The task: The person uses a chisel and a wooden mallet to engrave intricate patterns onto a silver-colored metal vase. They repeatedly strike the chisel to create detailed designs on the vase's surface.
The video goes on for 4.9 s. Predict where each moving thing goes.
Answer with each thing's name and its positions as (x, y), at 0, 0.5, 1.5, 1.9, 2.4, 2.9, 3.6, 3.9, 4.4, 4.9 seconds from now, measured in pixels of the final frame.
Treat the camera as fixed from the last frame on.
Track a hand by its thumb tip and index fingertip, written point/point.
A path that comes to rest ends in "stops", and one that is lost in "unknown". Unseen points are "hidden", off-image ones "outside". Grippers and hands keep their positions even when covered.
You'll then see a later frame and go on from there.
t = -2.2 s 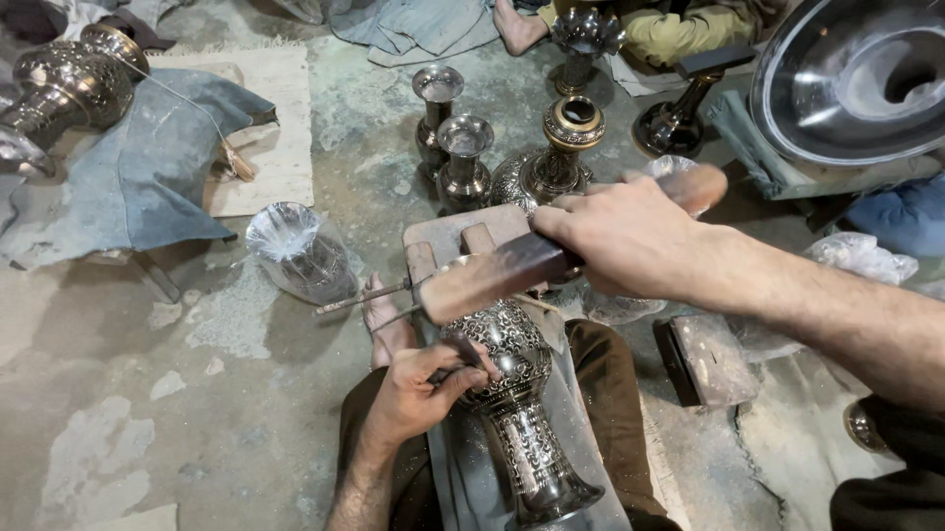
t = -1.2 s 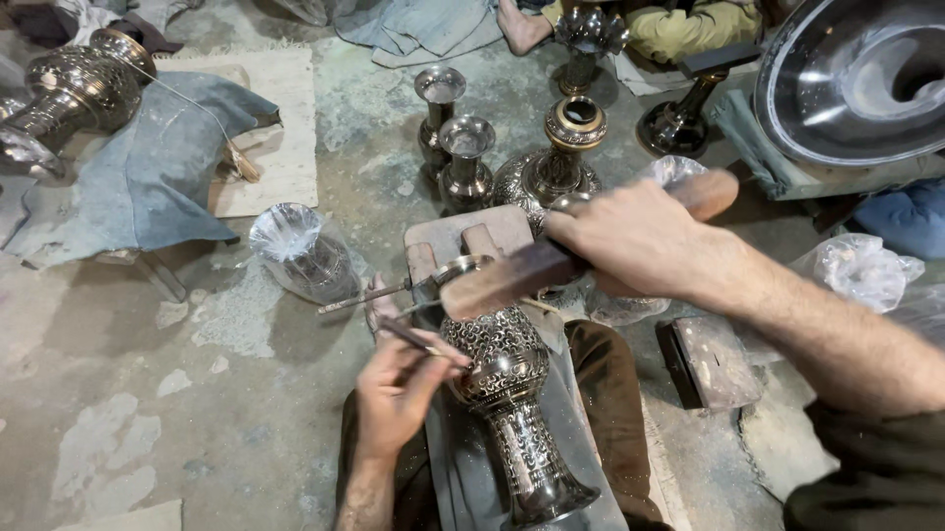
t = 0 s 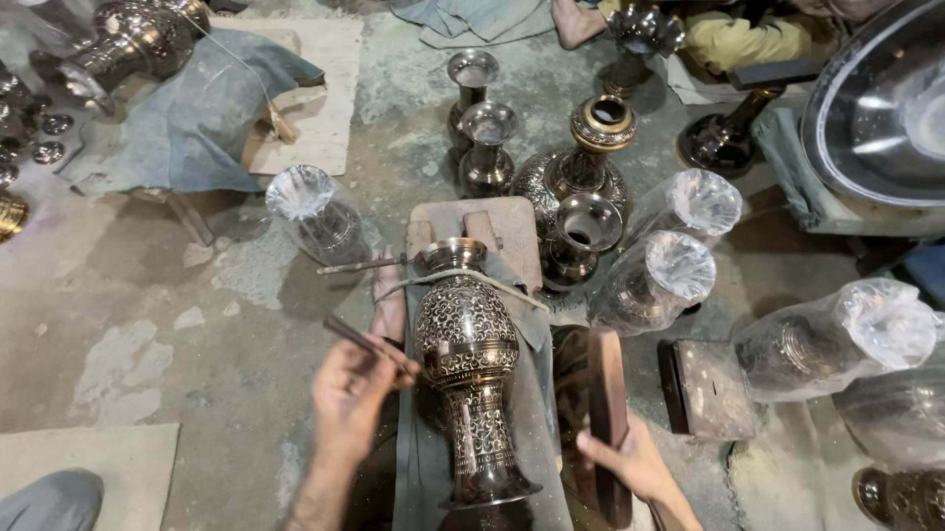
wooden mallet: (608, 425) (555, 479) (599, 340) (605, 282) (582, 270) (581, 287) (590, 277) (591, 278) (597, 279) (577, 287)
small dark metal chisel: (368, 345) (393, 403) (462, 346) (462, 348) (462, 349) (461, 352) (460, 354) hidden hidden hidden
left hand: (389, 357)/(387, 344) (407, 418)/(399, 397) (478, 359)/(468, 336) (475, 366)/(466, 348) (475, 366)/(470, 351) (475, 367)/(469, 348) (467, 373)/(461, 360) (472, 367)/(463, 349) (466, 368)/(453, 352) (471, 369)/(462, 352)
right hand: (567, 434)/(577, 417) (541, 497)/(539, 448) (610, 359)/(601, 325) (614, 289)/(589, 248) (601, 285)/(580, 227) (600, 298)/(577, 251) (588, 300)/(581, 238) (595, 272)/(580, 243) (598, 273)/(582, 249) (591, 306)/(567, 244)

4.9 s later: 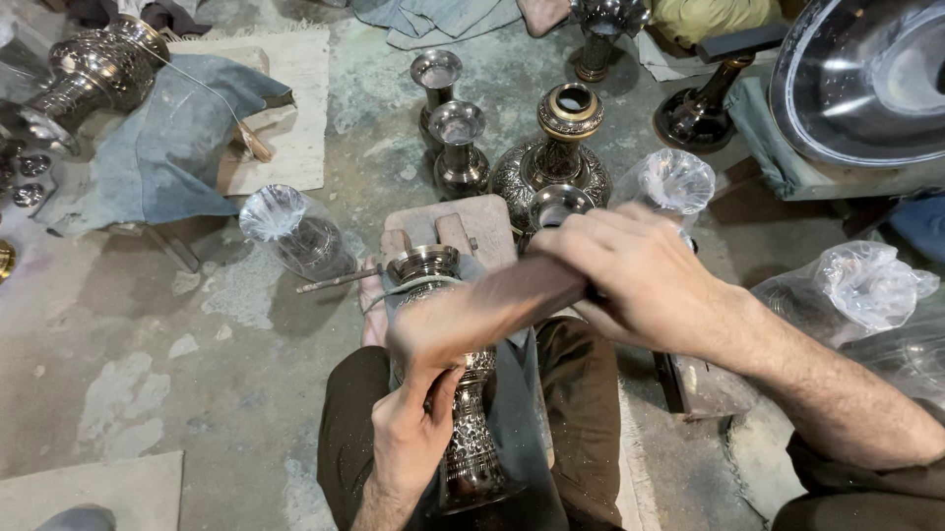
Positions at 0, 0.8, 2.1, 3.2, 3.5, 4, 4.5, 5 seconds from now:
wooden mallet: (546, 285) (583, 292) (548, 248) (512, 233) (489, 224) (485, 223) (510, 225) (480, 226)
left hand: (456, 374)/(444, 357) (452, 379)/(449, 358) (448, 354)/(429, 335) (444, 353)/(427, 335) (445, 354)/(424, 330) (443, 352)/(427, 328) (445, 355)/(423, 333) (446, 360)/(425, 336)
right hand: (563, 302)/(531, 243) (595, 300)/(558, 262) (563, 256)/(522, 226) (528, 238)/(484, 212) (502, 235)/(474, 202) (504, 235)/(479, 198) (523, 230)/(480, 204) (499, 241)/(477, 204)

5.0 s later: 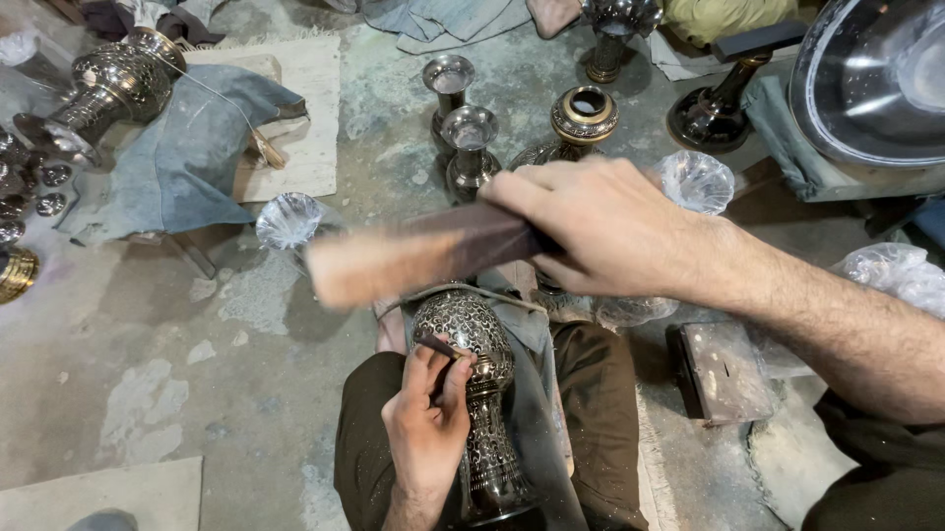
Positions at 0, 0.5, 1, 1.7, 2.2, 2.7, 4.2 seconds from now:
wooden mallet: (499, 235) (541, 246) (550, 259) (540, 252) (553, 273) (570, 279) (597, 293)
small dark metal chisel: (443, 347) (450, 351) (455, 350) (453, 343) (459, 343) (463, 342) (486, 341)
left hand: (464, 367)/(443, 343) (467, 365)/(450, 350) (469, 363)/(454, 350) (470, 362)/(454, 338) (471, 364)/(457, 344) (467, 364)/(460, 337) (477, 369)/(476, 346)
right hand: (518, 250)/(496, 213) (559, 253)/(525, 226) (564, 255)/(544, 234) (570, 264)/(537, 221) (583, 294)/(545, 239) (592, 304)/(566, 247) (612, 308)/(599, 258)

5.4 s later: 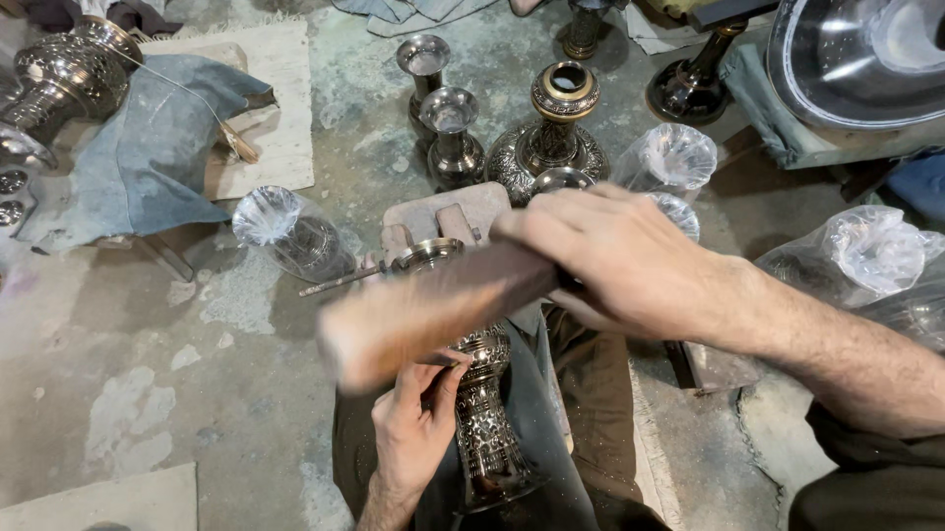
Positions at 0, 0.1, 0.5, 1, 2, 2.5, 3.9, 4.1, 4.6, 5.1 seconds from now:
wooden mallet: (509, 276) (549, 261) (538, 279) (524, 288) (579, 273) (559, 291) (614, 309) (616, 309) (622, 309) (627, 300)
small dark metal chisel: (447, 360) hidden hidden hidden hidden hidden (494, 349) (489, 353) (493, 351) (501, 346)
left hand: (458, 372)/(440, 353) (457, 369)/(443, 352) (455, 372)/(439, 352) (457, 373)/(446, 354) (457, 378)/(447, 361) (458, 377)/(448, 359) (478, 373)/(491, 345) (481, 372)/(494, 345) stops
right hand: (536, 284)/(497, 225) (548, 261)/(517, 233) (565, 280)/(525, 239) (552, 275)/(517, 237) (589, 271)/(550, 243) (577, 280)/(541, 248) (624, 330)/(611, 284) (630, 325)/(618, 284) (637, 324)/(624, 286) (636, 320)/(622, 283)

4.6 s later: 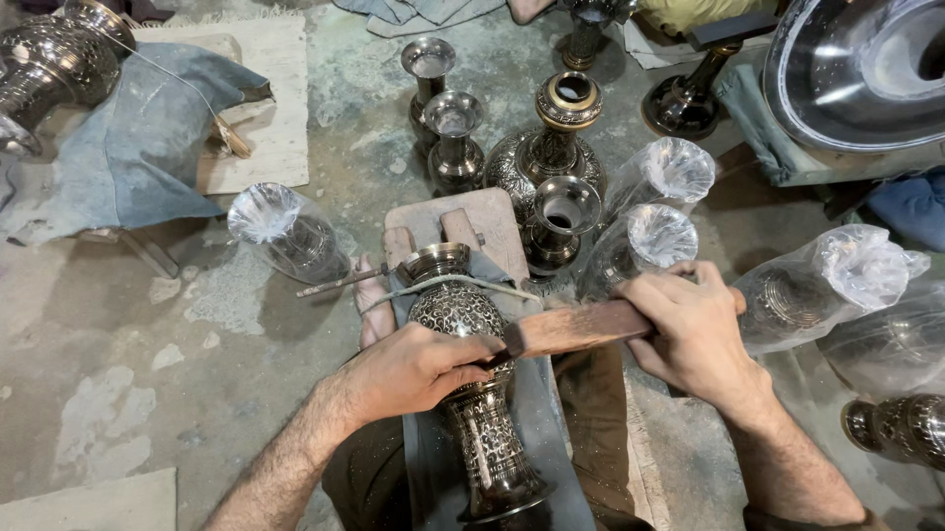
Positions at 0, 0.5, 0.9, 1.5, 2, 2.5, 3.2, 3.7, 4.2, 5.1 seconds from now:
wooden mallet: (623, 319) (628, 310) (636, 317) (639, 316) (656, 318) (644, 324) (656, 312) (648, 318) (638, 311) (635, 315)
small dark metal chisel: (496, 358) (505, 354) (503, 358) (508, 357) stops
right hand: (637, 334)/(626, 296) (637, 330)/(625, 293) (640, 318)/(635, 295) (645, 321)/(637, 294) (644, 323)/(636, 292) (650, 343)/(644, 304) (631, 336)/(631, 302) stops

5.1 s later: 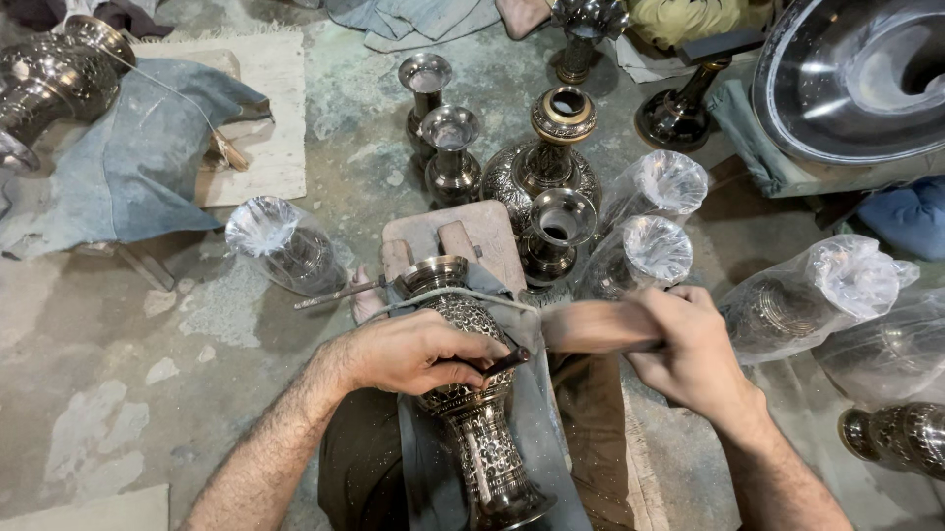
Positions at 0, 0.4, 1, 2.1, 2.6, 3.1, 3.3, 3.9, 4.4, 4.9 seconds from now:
wooden mallet: (632, 326) (655, 289) (587, 326) (496, 285) (502, 275) (503, 275) (529, 255) (548, 269) (568, 288) (565, 282)
small dark metal chisel: (505, 363) (501, 348) (433, 373) (438, 382) (439, 383) (437, 380) (439, 380) (444, 387) (444, 389) (416, 383)
left hand: (479, 388)/(508, 363) (481, 378)/(501, 343) (453, 388)/(443, 366) (460, 390)/(447, 368) (459, 390)/(445, 369) (460, 390)/(446, 368) (460, 388)/(448, 368) (460, 393)/(451, 375) (460, 394)/(453, 371) (452, 390)/(437, 372)
right hand: (636, 345)/(623, 308) (607, 328)/(620, 313) (587, 348)/(578, 316) (501, 276)/(480, 267) (504, 279)/(455, 261) (514, 264)/(493, 263) (511, 260)/(481, 241) (532, 281)/(516, 256) (569, 296)/(538, 269) (550, 291)/(537, 269)

